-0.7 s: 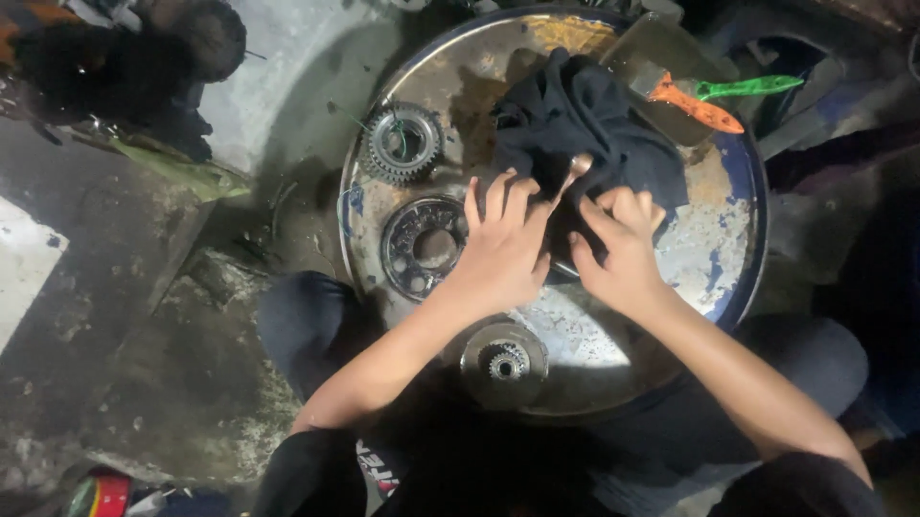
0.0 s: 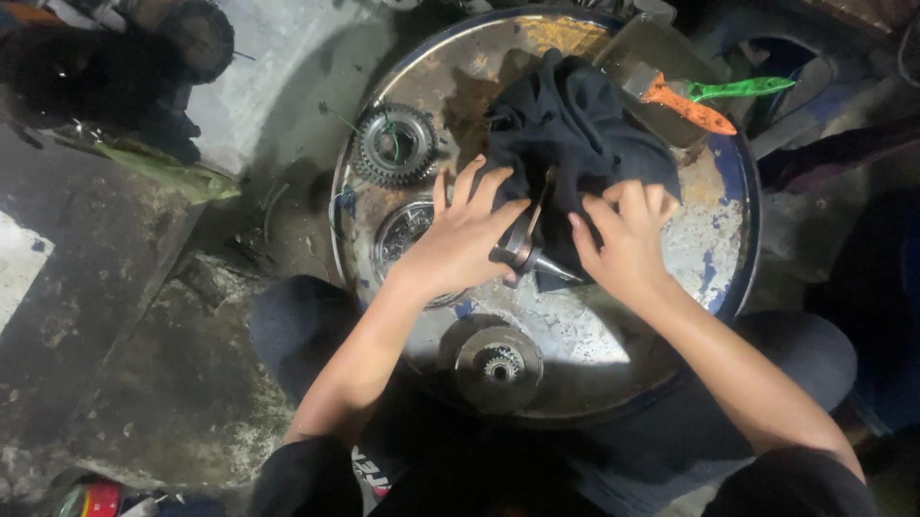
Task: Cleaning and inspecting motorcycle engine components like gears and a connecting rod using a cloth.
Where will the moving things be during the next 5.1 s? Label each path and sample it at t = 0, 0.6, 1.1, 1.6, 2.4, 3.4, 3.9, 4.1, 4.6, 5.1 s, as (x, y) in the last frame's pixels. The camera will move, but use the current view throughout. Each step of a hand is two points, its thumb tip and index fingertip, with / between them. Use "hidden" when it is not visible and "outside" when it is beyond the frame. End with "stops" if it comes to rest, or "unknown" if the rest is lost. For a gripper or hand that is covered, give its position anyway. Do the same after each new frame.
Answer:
left hand: (507, 283)/(523, 207) (534, 257)/(527, 190) (505, 273)/(504, 200) (512, 269)/(502, 161) (504, 261)/(501, 147) (510, 257)/(483, 156) (502, 251)/(494, 158) (506, 253)/(488, 156) stops
right hand: (574, 218)/(585, 207) (625, 182)/(644, 179) (549, 257)/(541, 246) (555, 218)/(549, 204) (535, 280)/(514, 240) (530, 276)/(518, 240) (524, 298)/(515, 253) (525, 294)/(514, 244) (623, 266)/(574, 202) (530, 279)/(527, 228)

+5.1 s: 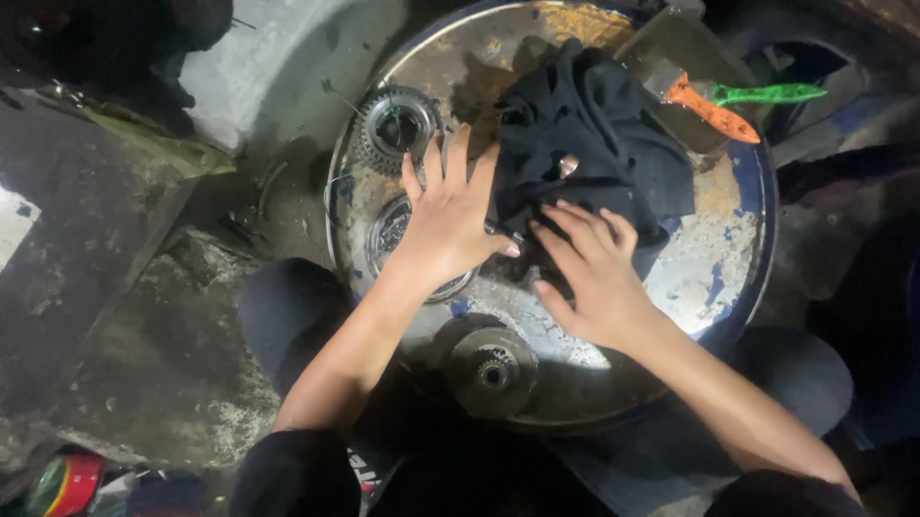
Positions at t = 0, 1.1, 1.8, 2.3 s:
right hand: (533, 283)/(534, 229) (539, 262)/(539, 233) (537, 267)/(534, 245) (530, 282)/(526, 250)

